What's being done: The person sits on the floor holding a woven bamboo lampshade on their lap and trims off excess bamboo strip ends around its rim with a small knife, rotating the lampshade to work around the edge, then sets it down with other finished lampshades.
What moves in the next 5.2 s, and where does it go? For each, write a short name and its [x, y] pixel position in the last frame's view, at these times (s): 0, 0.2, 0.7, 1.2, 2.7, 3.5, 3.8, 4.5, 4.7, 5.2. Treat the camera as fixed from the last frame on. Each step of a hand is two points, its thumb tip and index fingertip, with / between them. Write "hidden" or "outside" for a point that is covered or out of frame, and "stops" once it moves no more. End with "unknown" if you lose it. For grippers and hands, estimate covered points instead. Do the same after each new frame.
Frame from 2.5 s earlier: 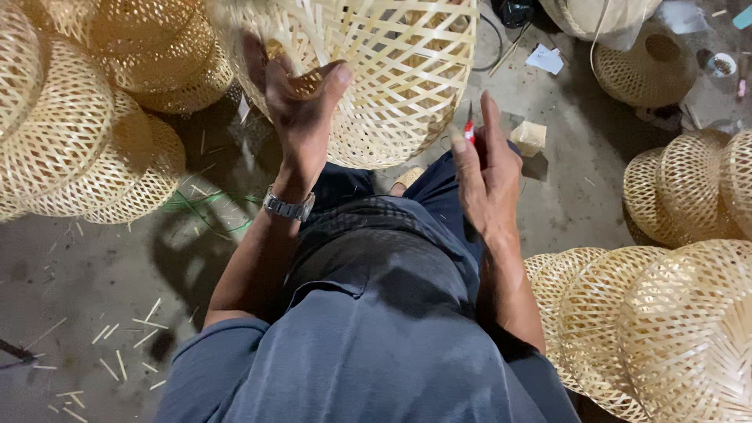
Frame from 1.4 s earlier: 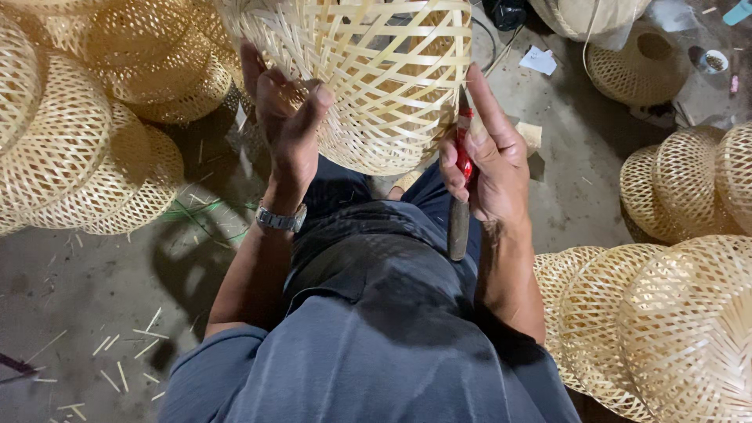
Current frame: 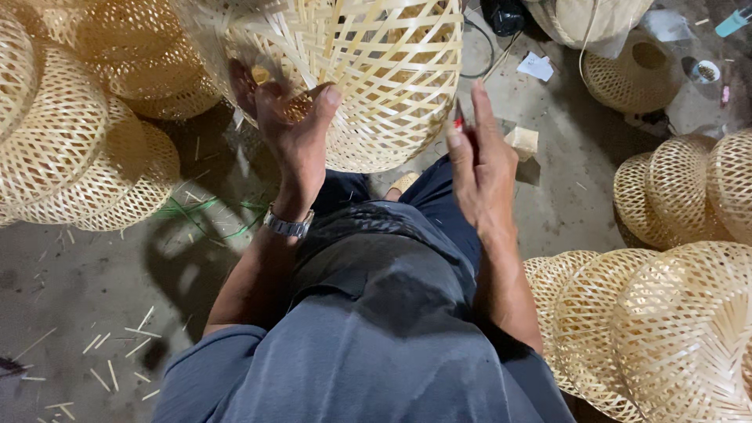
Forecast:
woven bamboo lampshade: [329, 56] [326, 56] [326, 62] [307, 52] [361, 58] [365, 66] [362, 64] [344, 59] [346, 62] [338, 62]
small knife with red collar and wooden handle: [463, 143] [454, 141] [478, 130] [467, 142] [491, 149] [461, 139] [468, 139] [478, 141] [478, 139] [523, 119]
left hand: [334, 90]/[293, 79] [332, 94]/[290, 75] [337, 92]/[297, 77] [358, 78]/[295, 75] [313, 61]/[286, 25] [312, 78]/[313, 46] [316, 76]/[307, 52] [338, 75]/[271, 29] [336, 77]/[261, 31] [355, 61]/[291, 34]
right hand: [456, 129]/[484, 88] [437, 129]/[483, 75] [444, 122]/[451, 74] [435, 129]/[437, 89] [480, 135]/[514, 95] [434, 134]/[485, 65] [439, 129]/[479, 67] [462, 116]/[466, 82] [461, 110]/[466, 80] [460, 111]/[441, 79]

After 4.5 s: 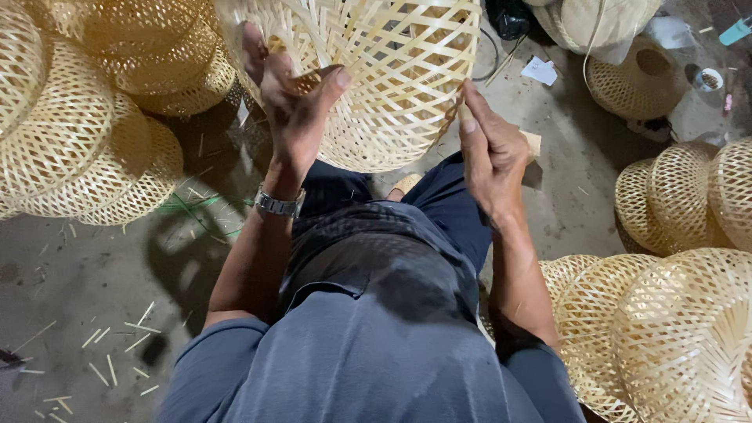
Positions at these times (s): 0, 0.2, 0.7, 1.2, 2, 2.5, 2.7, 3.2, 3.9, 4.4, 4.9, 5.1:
woven bamboo lampshade: [353, 59] [354, 61] [346, 61] [335, 49] [370, 63] [376, 68] [379, 69] [388, 84] [375, 74] [350, 55] [345, 47] [346, 48]
small knife with red collar and wooden handle: [484, 143] [484, 141] [529, 122] [440, 184] [514, 115] [515, 112] [514, 114] [537, 123] [531, 129] [467, 158] [457, 151] [456, 152]
left hand: [346, 75]/[280, 27] [344, 76]/[270, 29] [363, 60]/[300, 32] [353, 47]/[277, 21] [335, 54]/[322, 36] [341, 62]/[335, 40] [342, 62]/[335, 42] [346, 62]/[327, 66] [335, 54]/[329, 50] [356, 55]/[273, 18] [364, 50]/[293, 38] [364, 54]/[276, 25]
right hand: [469, 118]/[473, 84] [467, 112]/[473, 82] [466, 112]/[448, 80] [401, 184]/[376, 162] [485, 110]/[530, 40] [478, 108]/[528, 32] [478, 109]/[523, 35] [489, 118]/[465, 85] [516, 118]/[534, 86] [457, 134]/[487, 79] [452, 105]/[483, 52] [452, 105]/[473, 56]

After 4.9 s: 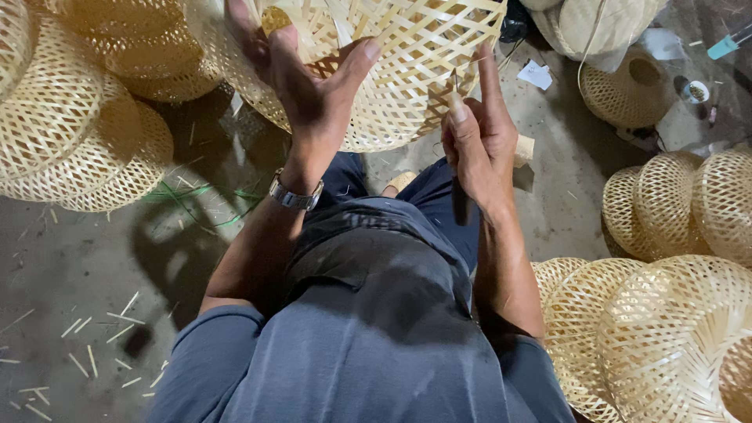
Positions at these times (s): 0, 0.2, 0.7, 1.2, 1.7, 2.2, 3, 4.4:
woven bamboo lampshade: [350, 40] [350, 41] [353, 47] [342, 49] [343, 40] [336, 35] [330, 35] [312, 27]
small knife with red collar and wooden handle: [458, 150] [457, 151] [465, 139] [514, 129] [477, 129] [473, 119] hidden hidden
left hand: [369, 44]/[297, 27] [368, 48]/[280, 13] [367, 51]/[275, 13] [353, 43]/[280, 7] [371, 47]/[288, 13] [382, 61]/[301, 31] [391, 71]/[306, 37] [410, 73]/[330, 32]
right hand: [455, 104]/[488, 53] [455, 105]/[479, 56] [455, 99]/[465, 67] [496, 112]/[525, 85] [461, 111]/[511, 58] [455, 99]/[499, 48] [440, 119]/[453, 81] [430, 100]/[447, 58]

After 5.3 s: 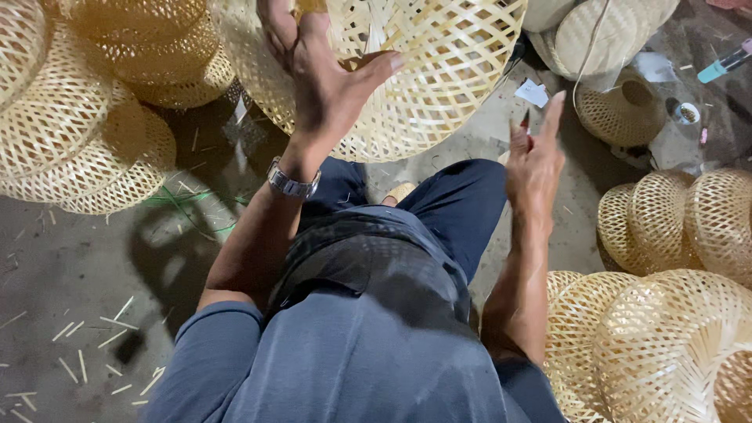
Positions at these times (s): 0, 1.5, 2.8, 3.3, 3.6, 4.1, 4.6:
woven bamboo lampshade: [367, 42] [326, 40] [375, 49] [386, 53] [392, 75] [404, 120] [407, 70]
small knife with red collar and wooden handle: [529, 143] hidden [495, 128] [524, 136] [549, 134] [577, 150] [506, 204]
left hand: [399, 56]/[332, 1] [415, 73]/[350, 23] [415, 95]/outside [427, 89]/outside unknown
right hand: [523, 122]/[567, 88] [438, 96]/[453, 52] [455, 128]/[489, 63] [469, 110]/[459, 72] [483, 133]/[446, 100] [493, 158]/[458, 133] [531, 145]/[542, 126]

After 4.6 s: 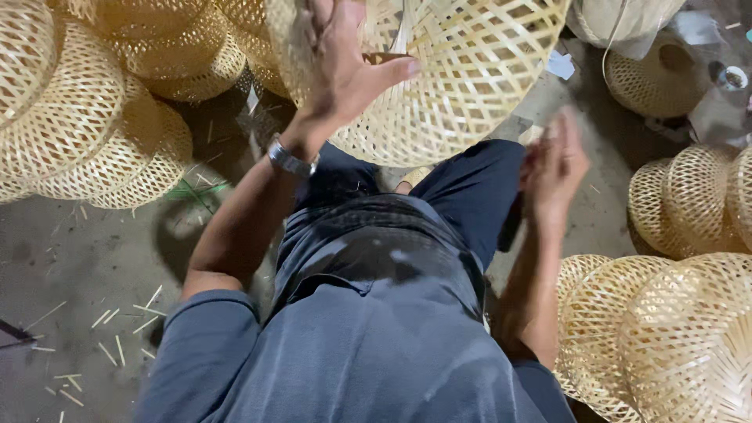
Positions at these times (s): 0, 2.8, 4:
woven bamboo lampshade: [414, 49] [418, 62] [395, 45]
small knife with red collar and wooden handle: [524, 188] [574, 160] [558, 146]
right hand: [551, 124]/[564, 101] [534, 145]/[563, 93] [525, 133]/[552, 93]

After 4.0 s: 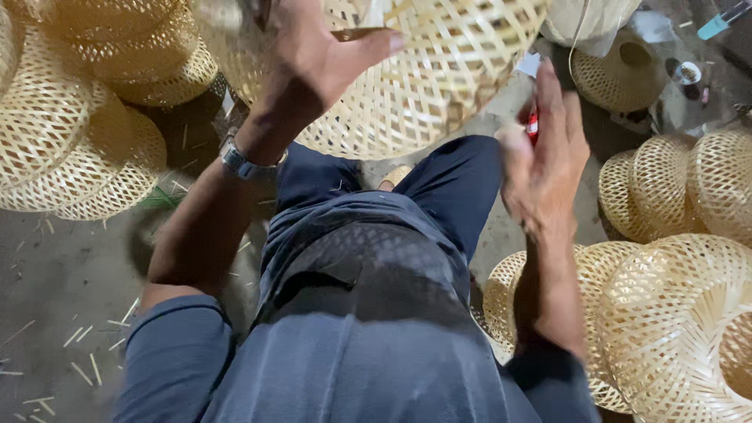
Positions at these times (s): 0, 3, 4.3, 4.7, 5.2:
woven bamboo lampshade: [371, 42] [370, 21] [351, 36] stops
small knife with red collar and wooden handle: [532, 136] hidden [462, 114] [458, 112] hidden
right hand: [500, 125]/[524, 86] [467, 93]/[481, 45] [447, 99]/[487, 57] [444, 99]/[473, 50] [438, 108]/[447, 67]

